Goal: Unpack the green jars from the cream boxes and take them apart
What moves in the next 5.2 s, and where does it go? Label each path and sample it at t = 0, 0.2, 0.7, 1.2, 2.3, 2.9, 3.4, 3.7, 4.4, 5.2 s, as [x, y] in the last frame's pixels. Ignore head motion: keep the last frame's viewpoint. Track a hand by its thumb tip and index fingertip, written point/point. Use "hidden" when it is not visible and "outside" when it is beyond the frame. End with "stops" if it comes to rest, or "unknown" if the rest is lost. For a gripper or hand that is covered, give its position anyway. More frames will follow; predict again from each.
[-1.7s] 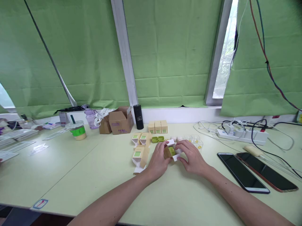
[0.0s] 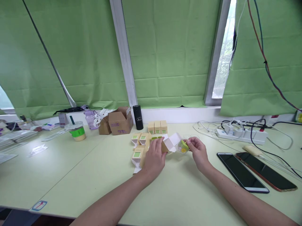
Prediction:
cream cardboard box with green label: [168, 144] [164, 142] [163, 142] [163, 142] [171, 144] stops
green jar lid: [184, 145] [184, 146] [180, 151] [179, 152] stops
clear jar body with yellow label: [183, 149] [183, 150] [179, 156] stops
left hand: [164, 152]/[164, 138] [163, 149]/[160, 135] [164, 143]/[157, 136] [159, 142]/[160, 138] [164, 143]/[164, 140] [170, 151]/[168, 142] [170, 151]/[167, 142] [170, 151]/[167, 143] [169, 156]/[168, 143] [168, 150]/[168, 142]
right hand: [187, 139]/[188, 143] [186, 139]/[188, 144] [180, 146]/[181, 149] [179, 148]/[178, 148] [176, 148]/[174, 144] [177, 145]/[175, 142] [174, 148]/[174, 144] [174, 149]/[175, 144] [176, 146]/[176, 143] [178, 145]/[177, 142]

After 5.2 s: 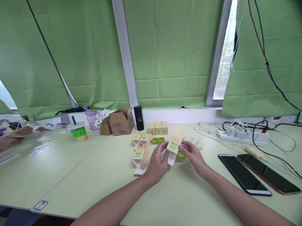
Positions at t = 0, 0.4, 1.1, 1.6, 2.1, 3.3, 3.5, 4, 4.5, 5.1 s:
cream cardboard box with green label: [174, 146] [174, 146] [172, 146] [172, 147] [172, 147] [167, 137] [157, 132] [121, 147] [125, 159] [127, 158]
left hand: [169, 151]/[169, 143] [174, 157]/[170, 144] [169, 148]/[165, 142] [169, 148]/[171, 146] [168, 148]/[173, 149] [163, 143]/[164, 145] [156, 136]/[156, 141] [123, 147]/[120, 149] [127, 158]/[123, 162] [126, 151]/[123, 154]
right hand: [180, 146]/[178, 143] [178, 146]/[179, 143] [177, 148]/[179, 146] [177, 148]/[179, 150] [177, 148]/[178, 150] [178, 147]/[179, 143] stops

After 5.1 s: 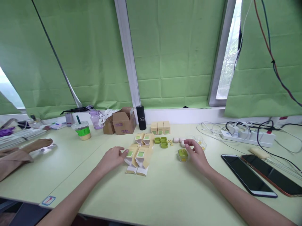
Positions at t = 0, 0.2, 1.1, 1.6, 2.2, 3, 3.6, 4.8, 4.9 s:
green jar lid: [183, 153] [183, 153] [178, 148] [179, 145] [177, 145] [176, 147] [176, 148] [170, 144] [170, 144]
clear jar body with yellow label: [183, 158] [183, 158] [180, 152] [179, 149] [180, 148] [179, 150] [179, 150] [195, 144] [194, 144]
left hand: [129, 150]/[126, 153] [141, 145]/[141, 140] [179, 153]/[176, 145] [174, 145]/[176, 142] [172, 144]/[174, 141] [173, 144]/[173, 144] [171, 146]/[173, 148] [167, 141]/[166, 144] [167, 141]/[166, 144]
right hand: [186, 144]/[184, 143] [187, 146]/[185, 144] [184, 147]/[183, 145] [183, 147]/[179, 146] [183, 147]/[180, 145] [178, 152]/[181, 142] [178, 153]/[179, 143] [199, 146]/[197, 146] [198, 146]/[196, 146]

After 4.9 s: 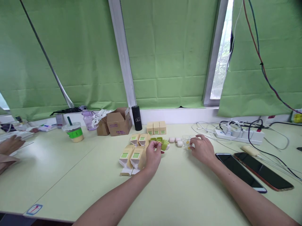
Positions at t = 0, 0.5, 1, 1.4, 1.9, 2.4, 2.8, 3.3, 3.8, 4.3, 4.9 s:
green jar lid: [164, 145] [164, 145] [164, 146] [166, 148] [169, 150] [173, 149] [174, 149] [172, 150] stops
white inner jar cup: [168, 146] [168, 146] [168, 147] [170, 148] [173, 150] [176, 147] [177, 146] [176, 148] [175, 150] stops
left hand: [162, 141]/[161, 145] [163, 141]/[161, 145] [163, 143]/[162, 147] [167, 148]/[166, 149] [167, 144]/[166, 148] [164, 143]/[163, 146] [164, 144]/[163, 148] [166, 144]/[164, 146] [172, 149]/[172, 145] [171, 150]/[173, 145] [170, 151]/[174, 147]
right hand: [193, 146]/[191, 146] [193, 146]/[192, 146] [191, 144]/[186, 138] [178, 154]/[168, 146] [177, 153]/[171, 145] [178, 146]/[173, 146] [178, 146]/[176, 146] [175, 150]/[176, 145] [173, 154]/[176, 144] [177, 153]/[171, 146] [177, 153]/[170, 148]

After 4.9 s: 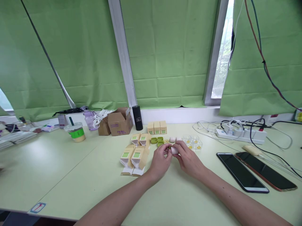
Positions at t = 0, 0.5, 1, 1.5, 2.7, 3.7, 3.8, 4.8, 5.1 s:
white inner jar cup: [174, 150] [175, 150] [173, 149] [176, 149] [172, 150] [175, 150] [176, 149] [185, 139] [183, 141]
left hand: [170, 151]/[174, 146] [171, 151]/[172, 147] [171, 154]/[170, 146] [169, 156]/[171, 147] [171, 151]/[172, 148] [172, 153]/[173, 146] [173, 156]/[174, 145] [171, 150]/[168, 142] [169, 149]/[166, 140]
right hand: [177, 153]/[171, 148] [179, 153]/[171, 147] [179, 152]/[174, 142] [175, 153]/[174, 146] [177, 154]/[170, 148] [175, 152]/[173, 148] [176, 152]/[173, 147] [188, 137]/[184, 140] [186, 139]/[182, 141]

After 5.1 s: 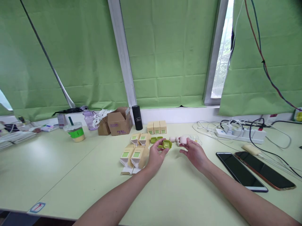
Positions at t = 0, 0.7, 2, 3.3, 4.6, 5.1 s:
green jar lid: [167, 144] [164, 143] [163, 143] [169, 144] [174, 146] [174, 147]
white inner jar cup: [183, 140] [181, 141] [174, 143] hidden hidden hidden
left hand: [169, 148]/[166, 139] [167, 147]/[163, 138] [164, 146]/[161, 138] [170, 146]/[167, 142] [169, 147]/[168, 142] [168, 149]/[169, 145]
right hand: [186, 138]/[182, 140] [180, 142]/[180, 137] [174, 144]/[171, 143] [171, 149]/[171, 140] [173, 150]/[173, 142] [172, 152]/[172, 143]

